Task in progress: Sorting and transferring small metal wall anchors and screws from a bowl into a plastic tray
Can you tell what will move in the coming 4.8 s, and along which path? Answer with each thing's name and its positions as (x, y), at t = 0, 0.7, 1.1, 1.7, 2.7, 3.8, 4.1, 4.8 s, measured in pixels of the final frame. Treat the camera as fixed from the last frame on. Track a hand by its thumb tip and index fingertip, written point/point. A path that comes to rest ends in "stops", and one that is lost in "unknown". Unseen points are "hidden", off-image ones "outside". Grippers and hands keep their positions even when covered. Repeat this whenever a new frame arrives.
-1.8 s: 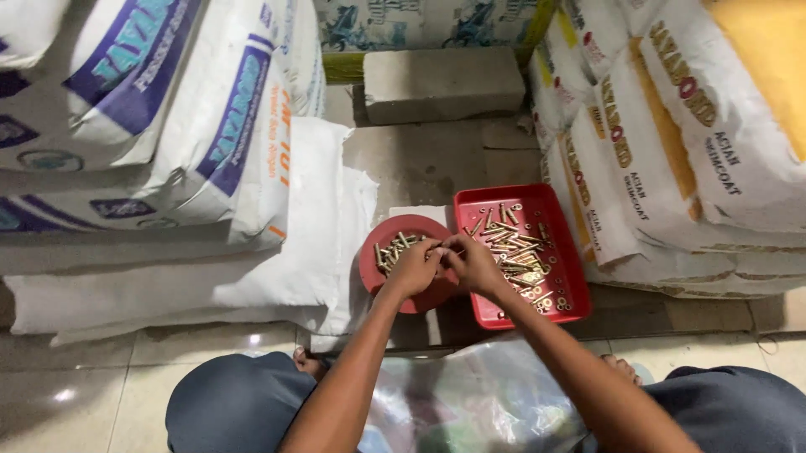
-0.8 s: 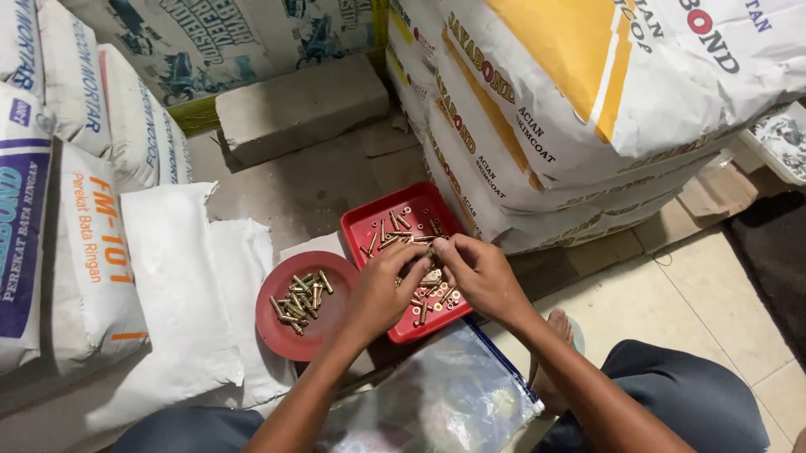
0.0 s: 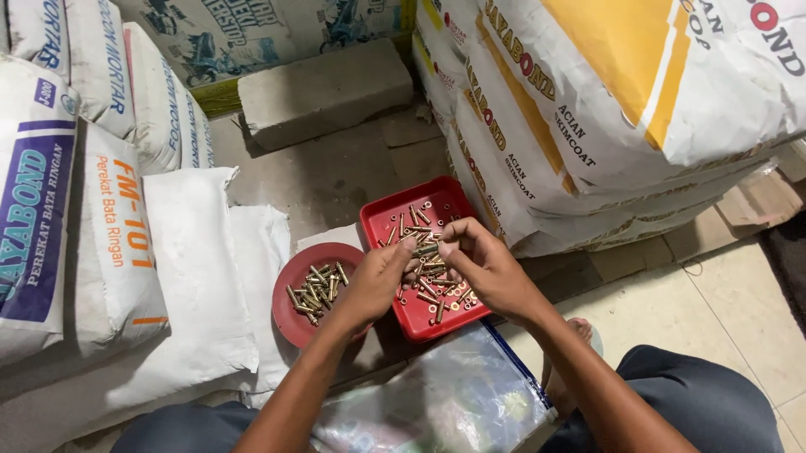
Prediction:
brass-colored metal wall anchor: (426, 248) (435, 260) (452, 253) (446, 241) (443, 238) (430, 246) (435, 245) hidden
left hand: (406, 239)/(409, 276) (414, 255)/(404, 292) (441, 259)/(433, 284) (424, 249)/(424, 281) (422, 245)/(426, 276) (415, 235)/(412, 264) (417, 235)/(415, 265) (417, 249)/(418, 207)
right hand: (443, 252)/(440, 241) (454, 249)/(461, 282) (464, 250)/(465, 279) (462, 255)/(458, 239) (464, 248)/(454, 254) (455, 241)/(453, 217) (448, 252)/(444, 237) (464, 246)/(470, 206)

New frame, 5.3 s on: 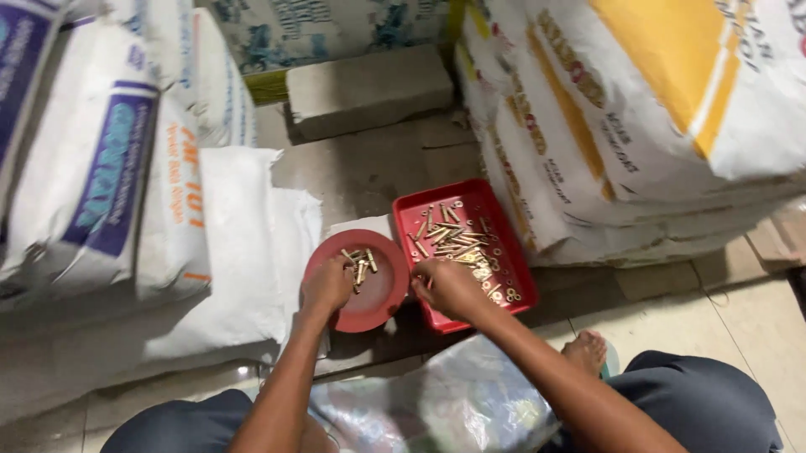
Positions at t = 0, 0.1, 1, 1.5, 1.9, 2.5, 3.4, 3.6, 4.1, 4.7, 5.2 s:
brass-colored metal wall anchor: hidden hidden (373, 267) (473, 231) (496, 230) (494, 232) (488, 219) stops
left hand: (350, 271)/(351, 268) (337, 285)/(337, 280) (363, 271)/(366, 288) (464, 241)/(470, 244) (491, 243)/(498, 241) (486, 247)/(494, 247) (480, 223)/(476, 244) (475, 210)/(473, 244) (477, 223)/(473, 227) (475, 216)/(463, 244) (478, 225)/(478, 223)
right hand: (418, 284)/(415, 278) (392, 304)/(393, 299) (379, 275)/(392, 274) (487, 235)/(485, 241) (503, 224)/(509, 263) (498, 231)/(501, 247) (501, 223)/(498, 242) (499, 229)/(496, 229) (503, 218)/(501, 229) (509, 213)/(506, 226) (508, 223)/(502, 232)

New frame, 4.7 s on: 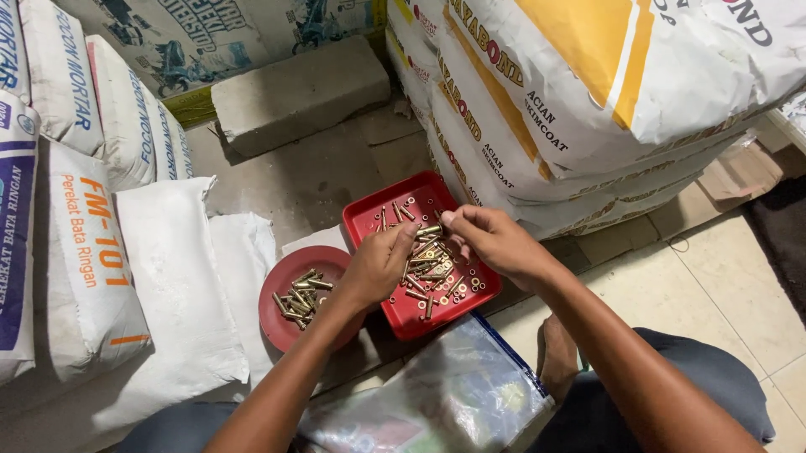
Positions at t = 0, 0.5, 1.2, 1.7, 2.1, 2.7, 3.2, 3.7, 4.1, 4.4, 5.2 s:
left hand: (412, 231)/(407, 261) (418, 240)/(420, 236) (418, 232)/(415, 257) (418, 234)/(414, 249) (417, 238)/(411, 242) (418, 233)/(414, 256) (405, 229)/(421, 247) stops
right hand: (447, 224)/(447, 236) (449, 232)/(444, 243) (452, 224)/(456, 248) (452, 230)/(445, 241) (444, 233)/(441, 235) (445, 222)/(440, 224) (445, 236)/(443, 226) (448, 233)/(441, 224) (450, 225)/(449, 238) (451, 223)/(451, 239) (445, 218)/(440, 194)

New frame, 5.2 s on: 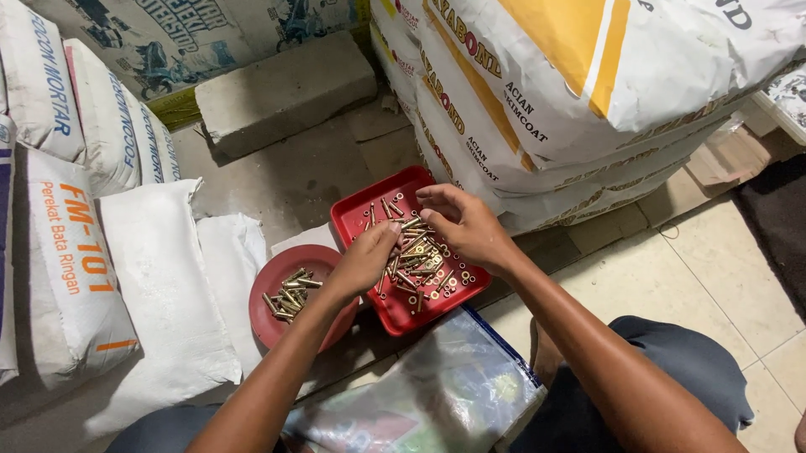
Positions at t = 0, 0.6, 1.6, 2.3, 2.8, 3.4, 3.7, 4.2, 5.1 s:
brass-colored metal wall anchor: hidden hidden hidden hidden hidden hidden hidden (351, 275) (402, 244)
left hand: (396, 230)/(401, 249) (394, 223)/(398, 246) (396, 219)/(397, 246) (351, 240)/(353, 226) (299, 322)/(299, 315) (288, 336)/(295, 328) (287, 341)/(292, 327) (338, 295)/(345, 283) (391, 255)/(400, 264)
right hand: (423, 215)/(418, 191) (424, 229)/(421, 217) (419, 237)/(411, 223) (401, 232)/(395, 216) (318, 337)/(315, 329) (298, 330)/(308, 320) (310, 336)/(319, 324) (364, 275)/(364, 274) (416, 232)/(416, 262)

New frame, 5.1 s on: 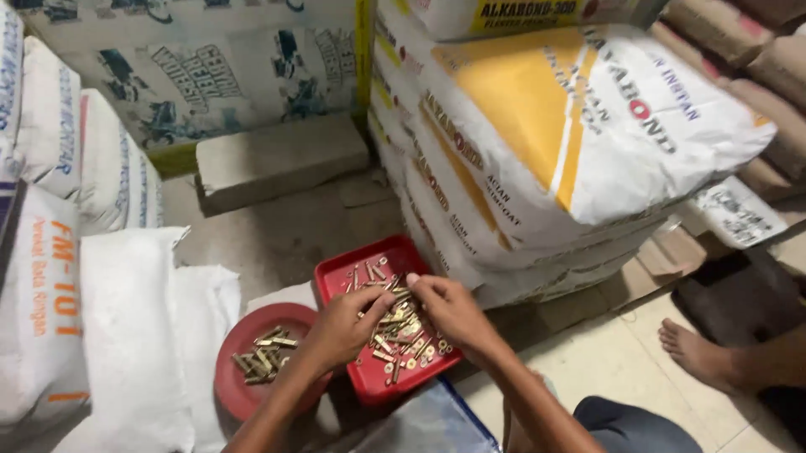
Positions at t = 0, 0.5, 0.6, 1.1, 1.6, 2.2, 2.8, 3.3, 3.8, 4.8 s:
left hand: (389, 300)/(395, 309) (387, 301)/(379, 327) (379, 303)/(371, 331) (395, 300)/(385, 322) (397, 296)/(405, 290) (390, 298)/(398, 290) (385, 292)/(392, 299) (385, 296)/(393, 290) (385, 298)/(392, 288) (376, 293)/(379, 314)
right hand: (412, 281)/(410, 309) (415, 295)/(417, 316) (404, 298)/(409, 318) (417, 301)/(412, 316) (418, 303)/(417, 298) (422, 287)/(416, 298) (413, 297)/(409, 287) (414, 294)/(413, 276) (420, 286)/(417, 298) (411, 287)/(406, 298)

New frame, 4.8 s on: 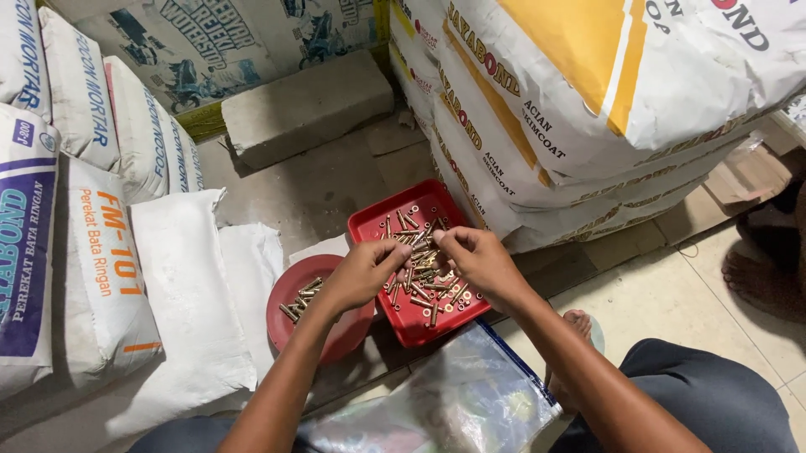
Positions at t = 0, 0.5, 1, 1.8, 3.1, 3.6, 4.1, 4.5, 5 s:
brass-colored metal wall anchor: (421, 245) (410, 249) (416, 245) (431, 239) (405, 253) (408, 256) (407, 269) stops
left hand: (402, 251)/(407, 272) (396, 240)/(391, 269) (403, 230)/(395, 257) (424, 243)/(426, 263) (404, 259)/(404, 270) (410, 268)/(406, 273) (404, 278)/(401, 281) (406, 283)/(405, 285) (410, 276)/(407, 279)
right hand: (439, 243)/(434, 254) (430, 255)/(426, 239) (441, 254)/(431, 241) (440, 232)/(435, 231) (431, 281)/(433, 306) (416, 431)/(417, 416) outside outside/(456, 448) (433, 357)/(446, 349)

